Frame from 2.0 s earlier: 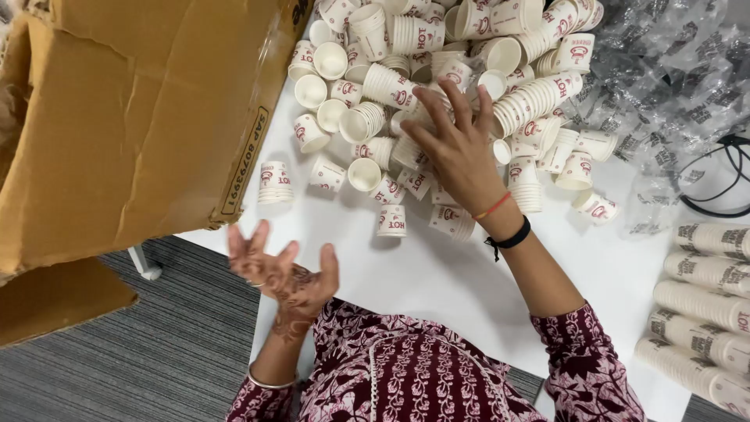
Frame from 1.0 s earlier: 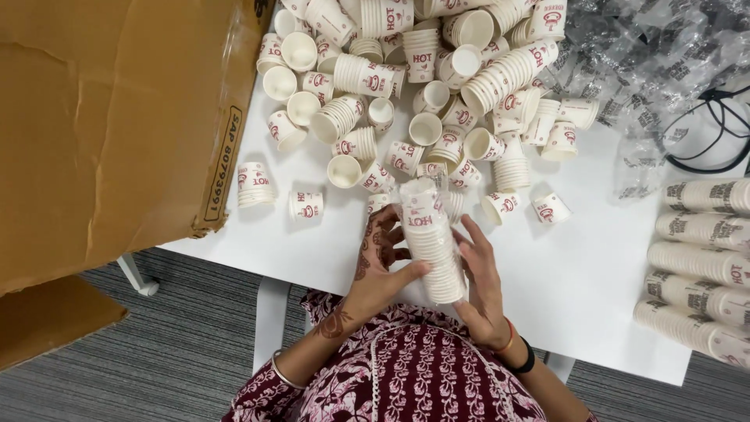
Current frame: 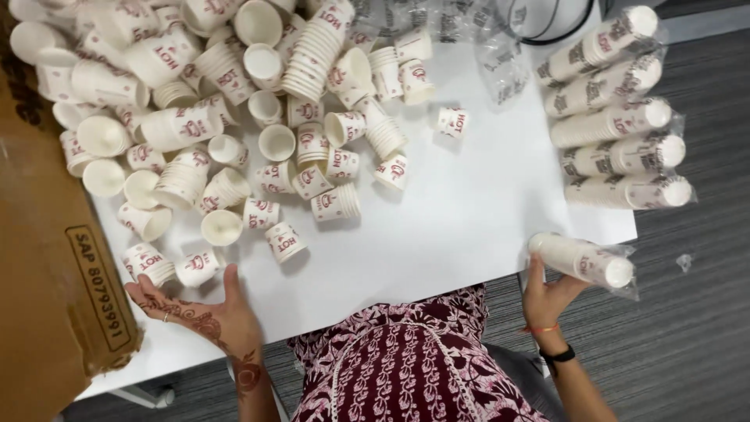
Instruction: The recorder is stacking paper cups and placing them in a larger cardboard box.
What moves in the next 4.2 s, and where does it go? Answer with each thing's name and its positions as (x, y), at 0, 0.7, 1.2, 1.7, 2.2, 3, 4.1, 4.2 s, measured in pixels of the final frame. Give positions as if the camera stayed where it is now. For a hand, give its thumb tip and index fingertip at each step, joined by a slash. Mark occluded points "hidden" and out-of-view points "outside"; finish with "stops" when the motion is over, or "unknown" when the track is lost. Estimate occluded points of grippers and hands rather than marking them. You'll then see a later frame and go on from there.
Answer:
plastic-wrapped stack of paper cups: (581, 260) (640, 222) (599, 230) stops
medium stack of paper cups: (381, 127) (381, 127) (381, 127) (381, 127) (318, 122) (252, 163) stops
short stack of paper cups: (335, 203) (335, 203) (335, 203) (335, 203) (335, 203) (330, 302) (210, 213) (205, 216)
small stack of paper cups: (148, 264) (146, 242) (148, 262) (141, 260) (132, 251) (111, 272) stops
white paper cup with red print: (197, 268) (200, 247) (192, 271) (173, 266) (186, 249) (164, 277) stops
white paper cup with red print: (391, 171) (391, 171) (391, 171) (369, 165) (338, 159) (312, 183) stops
left hand: (234, 263)/(143, 276) (199, 259)/(156, 257) (163, 270)/(119, 262) (213, 273)/(153, 267) (221, 236)/(167, 217) (345, 320)/(329, 279) (233, 203)/(173, 177) (227, 206)/(176, 181)
right hand: (531, 254)/(590, 246) (570, 224)/(639, 235) (389, 235)/(423, 183) (336, 166)/(329, 134) (305, 154)/(297, 119) (329, 153)/(325, 139) (290, 122)/(294, 25) (304, 166)/(284, 20)

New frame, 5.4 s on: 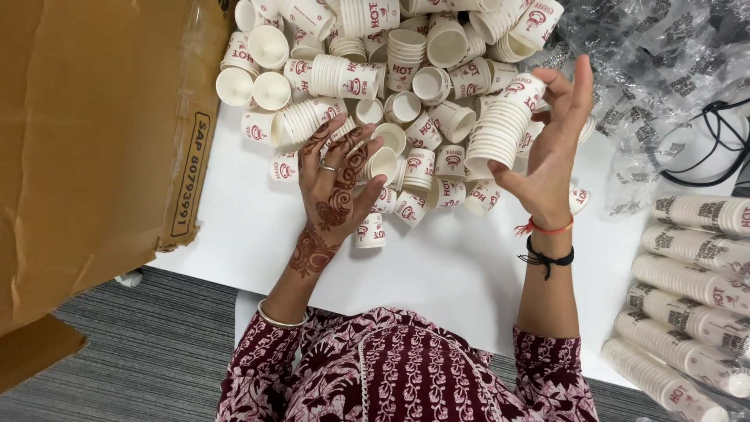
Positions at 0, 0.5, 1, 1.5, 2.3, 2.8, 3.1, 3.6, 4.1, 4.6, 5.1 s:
tall stack of paper cups: (505, 125) (455, 211) (456, 248) (367, 229) (410, 238) (400, 229) (412, 230) (418, 229) (420, 221) (431, 228) (450, 216)
medium stack of paper cups: (483, 157) (483, 157) (483, 157) (483, 157) (481, 145) (470, 212) (442, 222) (428, 201) (419, 210) (433, 224) (453, 217)
short stack of paper cups: (373, 163) (352, 170) stops
left hand: (387, 171)/(377, 137) (469, 289)/(444, 147) (476, 296)/(475, 208) (400, 251)/(374, 201) (448, 267)/(434, 216) (439, 252)/(417, 204) (445, 256)/(426, 201) (401, 191)/(446, 194) (406, 238)/(413, 180) (445, 258)/(419, 193) (449, 227)/(454, 194)
right hand: (488, 162)/(583, 69) (449, 267)/(531, 142) (486, 246)/(477, 161) (492, 190)/(502, 163) (470, 157)/(499, 137) (476, 233)/(517, 183) (453, 250)/(452, 178) (494, 253)/(505, 150) (483, 275)/(508, 198) (498, 251)/(541, 208) (455, 217)/(479, 175)

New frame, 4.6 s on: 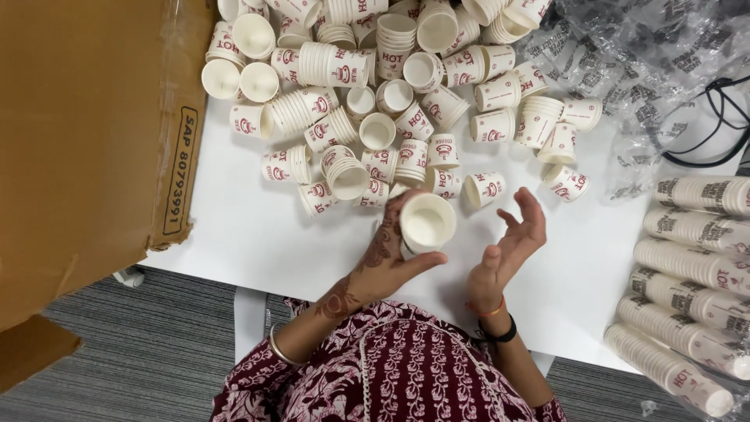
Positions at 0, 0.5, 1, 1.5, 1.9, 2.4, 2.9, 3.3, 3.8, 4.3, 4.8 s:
tall stack of paper cups: (425, 225) (445, 212) (443, 188) (440, 198) (440, 198) (440, 198) (440, 198) (452, 201) (449, 194) (451, 192) (459, 202)
medium stack of paper cups: (428, 222) (448, 213) (446, 189) (448, 201) stops
short stack of paper cups: (345, 172) (345, 172) (345, 172) (327, 168) (336, 164) (405, 178) (458, 197) (464, 200) (465, 186) (465, 181) (444, 163)
white paper cup with red print: (484, 189) (472, 179) (465, 157) (493, 159) (475, 162) (472, 163) (480, 160) (483, 159) (481, 160) stops
left hand: (440, 256)/(413, 190) (444, 224)/(448, 190) (448, 217)/(430, 156) (350, 199)/(333, 164) (353, 188)/(340, 165) (398, 201)/(371, 148) (454, 228)/(447, 169) (474, 220)/(471, 174) (464, 225)/(470, 163) (459, 212)/(461, 161) (441, 211)/(443, 157)
right hand: (494, 247)/(537, 202) (450, 213)/(474, 169) (449, 175)/(470, 142) (485, 171)/(508, 147) (466, 176)/(484, 148) (461, 177)/(485, 146) (466, 177)/(493, 146) (463, 178)/(494, 145) (470, 178)/(497, 146) (472, 178)/(496, 146) (475, 182)/(501, 149)

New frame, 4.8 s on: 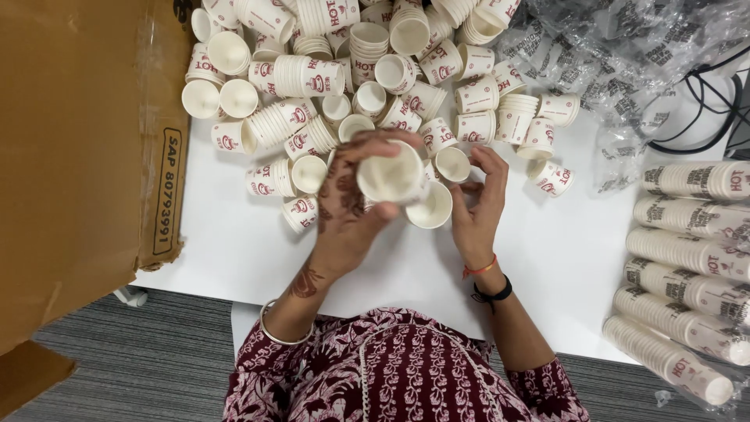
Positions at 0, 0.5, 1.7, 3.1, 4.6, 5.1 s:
tall stack of paper cups: (429, 205) (429, 205) (429, 205) (496, 178) (492, 239) (429, 184)
medium stack of paper cups: (430, 205) (430, 205) (430, 205) (541, 165) (537, 263) (456, 211)
short stack of paper cups: (393, 173) (378, 151) (348, 143) stops
clear printed plastic sleeve: hidden hidden (441, 105) (365, 146) (341, 119) (355, 111)
left hand: (404, 219)/(403, 165) (411, 188)/(402, 146) (433, 196)/(419, 151) (377, 193)/(352, 160) (409, 213)/(439, 169) (401, 219)/(443, 171)
right hand: (452, 184)/(472, 150) (552, 132)/(552, 106) (461, 174)/(478, 120) (457, 202)/(585, 169) (440, 234)/(553, 285) (456, 223)/(459, 208)

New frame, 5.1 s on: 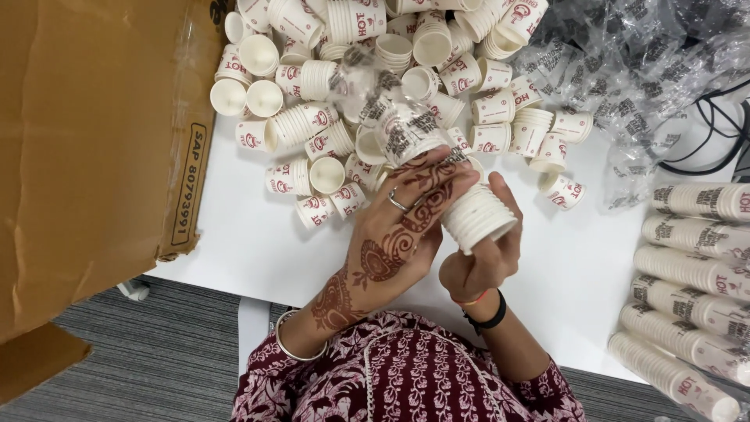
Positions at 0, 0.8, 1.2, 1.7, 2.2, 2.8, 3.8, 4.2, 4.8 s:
tall stack of paper cups: (451, 188) (440, 124) (481, 175) (479, 212) (461, 243) (450, 247) (457, 245) (459, 251) (453, 247)
medium stack of paper cups: (475, 216) (449, 172) hidden hidden hidden hidden hidden hidden hidden
clear printed plastic sleeve: (387, 111) (440, 124) (481, 175) (479, 212) (461, 243) (450, 247) (456, 245) (458, 251) (453, 246)
left hand: (424, 220)/(471, 174) (460, 251)/(490, 220) (460, 262)/(482, 210) (471, 259)/(476, 206) (467, 273)/(483, 249) (452, 282)/(470, 267) (451, 276)/(464, 268) (453, 286)/(457, 269) (448, 280)/(451, 276)
right hand: (478, 227)/(481, 213) (443, 206)/(441, 194) (471, 242)/(486, 234) (476, 235)/(485, 233) (481, 246)/(488, 245) (474, 269)/(491, 273) (485, 266)/(475, 258) (491, 267)/(481, 271) (476, 261)/(468, 265)

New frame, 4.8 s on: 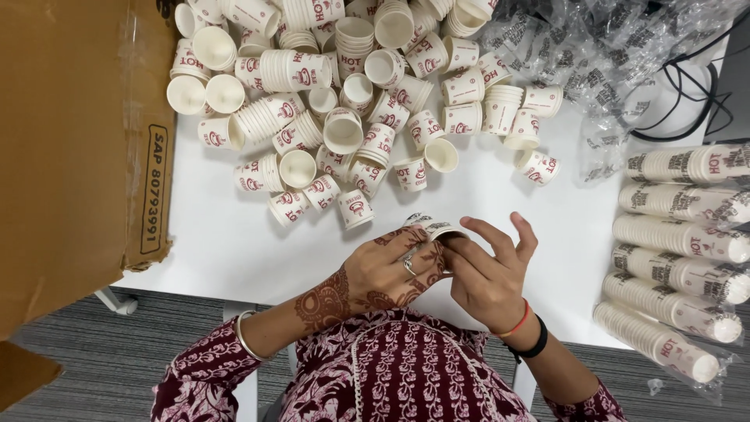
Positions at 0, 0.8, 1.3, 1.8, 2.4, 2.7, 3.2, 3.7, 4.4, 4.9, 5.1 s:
tall stack of paper cups: (434, 234) (423, 217) (482, 273) (606, 352) (637, 329) (639, 341) stops
medium stack of paper cups: hidden (383, 197) (450, 248) (571, 325) (602, 312) (604, 323) stops
clear printed plastic sleeve: (434, 234) (423, 217) (482, 273) (606, 352) (637, 329) (639, 341) stops
short stack of paper cups: hidden (487, 14) (487, 14) (487, 14) (487, 14) (487, 14) (487, 14) (487, 14) (487, 14) (455, 24) (441, 28)
left hand: (431, 267)/(434, 264) (352, 198)/(355, 199) (426, 235)/(440, 243) (457, 253)/(467, 260) (447, 254)/(456, 264) (443, 252)/(451, 261) (419, 234)/(428, 240) (386, 241)/(381, 214) (364, 230)/(364, 209) (374, 237)/(365, 198) (378, 236)/(366, 203)
right hand: (457, 247)/(449, 251) (451, 250)/(501, 203) (453, 282)/(493, 243) (578, 336)/(618, 353) (599, 316)/(631, 338) (607, 323)/(651, 359) (511, 236)/(524, 228) (394, 238)/(394, 216) (419, 152)/(423, 123) unknown

